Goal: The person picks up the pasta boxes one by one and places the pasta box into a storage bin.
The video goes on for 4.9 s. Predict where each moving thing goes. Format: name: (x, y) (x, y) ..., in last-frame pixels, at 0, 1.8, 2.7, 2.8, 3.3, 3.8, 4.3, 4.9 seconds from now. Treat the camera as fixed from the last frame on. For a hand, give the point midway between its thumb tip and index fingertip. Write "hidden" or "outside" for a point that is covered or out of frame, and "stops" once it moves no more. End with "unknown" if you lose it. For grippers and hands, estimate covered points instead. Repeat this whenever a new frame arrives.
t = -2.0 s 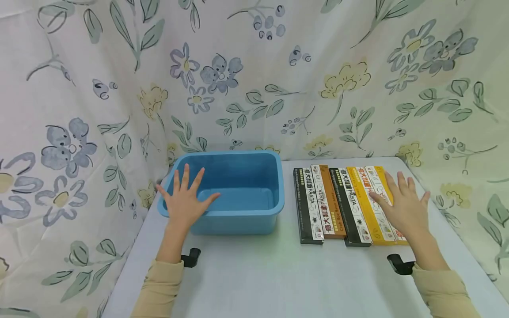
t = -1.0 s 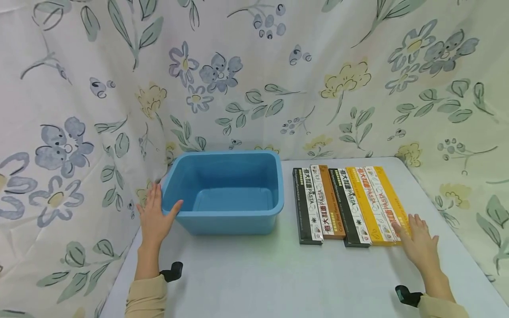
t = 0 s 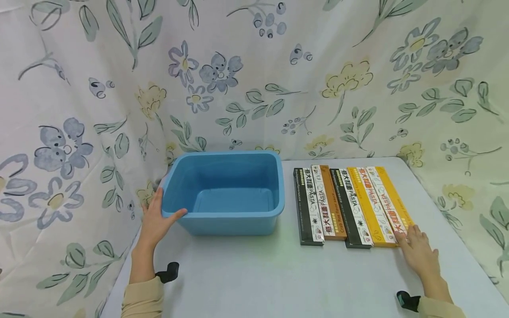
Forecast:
yellow pasta box: (391, 203) (392, 201) (399, 198) (398, 197) (390, 188) (370, 182) (345, 172) (300, 179)
right hand: (408, 230) (414, 230) (421, 225) (421, 223) (419, 212) (403, 208) (379, 197) (342, 192)

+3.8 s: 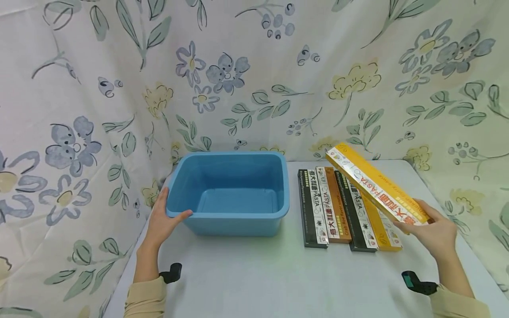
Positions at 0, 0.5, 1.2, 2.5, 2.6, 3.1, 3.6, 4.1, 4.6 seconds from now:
yellow pasta box: (377, 185) (352, 174) (307, 180) (254, 191) (251, 192) (246, 197) (238, 201) (232, 202) (228, 203)
right hand: (409, 211) (385, 200) (348, 195) (284, 185) (280, 186) (264, 189) (251, 195) (241, 196) (238, 196)

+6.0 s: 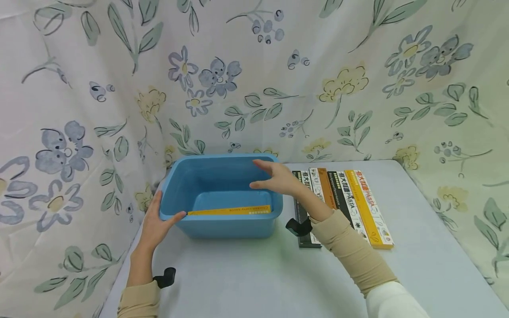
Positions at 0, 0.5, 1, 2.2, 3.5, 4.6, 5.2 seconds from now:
yellow pasta box: (367, 208) (367, 208) (367, 208) (367, 208) (364, 199) (364, 197) (359, 185)
right hand: (252, 173) (287, 187) (346, 197) (379, 224) (379, 223) (384, 220) (382, 210)

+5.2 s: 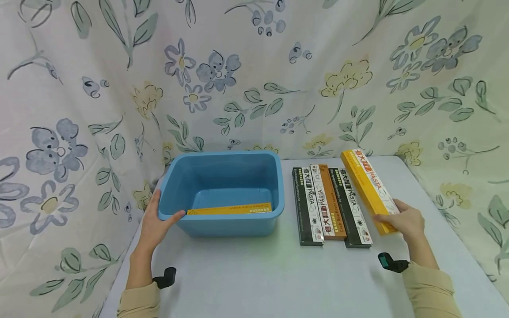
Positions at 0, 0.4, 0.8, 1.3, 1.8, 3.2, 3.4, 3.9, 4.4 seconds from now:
yellow pasta box: (371, 190) (359, 181) (345, 175) (325, 171) (306, 169) (257, 176) (253, 176) (248, 178) (243, 181)
right hand: (385, 208) (373, 199) (364, 192) (347, 188) (332, 186) (283, 180) (278, 179) (266, 178) (257, 180)

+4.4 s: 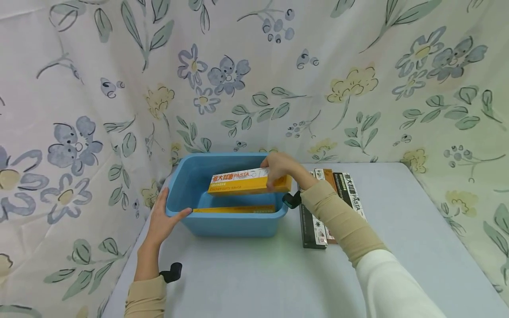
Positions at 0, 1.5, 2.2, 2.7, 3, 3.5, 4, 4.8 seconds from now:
yellow pasta box: (249, 181) (234, 186) (234, 197) stops
right hand: (262, 181) (246, 186) (244, 184) (251, 166) (285, 158) (359, 191) (366, 231) (366, 237)

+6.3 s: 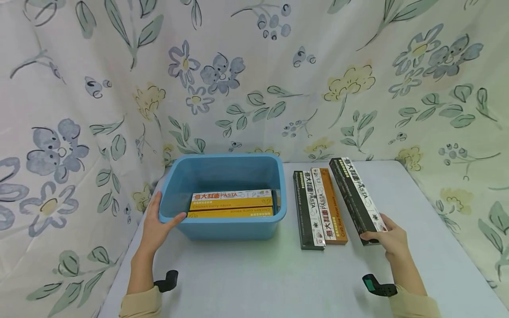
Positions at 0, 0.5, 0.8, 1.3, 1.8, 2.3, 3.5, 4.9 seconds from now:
black pasta box: (358, 200) (353, 191) (351, 187) (336, 183) (314, 183) (290, 185) (244, 187) (227, 207)
right hand: (371, 226) (370, 216) (365, 210) (352, 204) (336, 200) (319, 199) (281, 191) (247, 197)

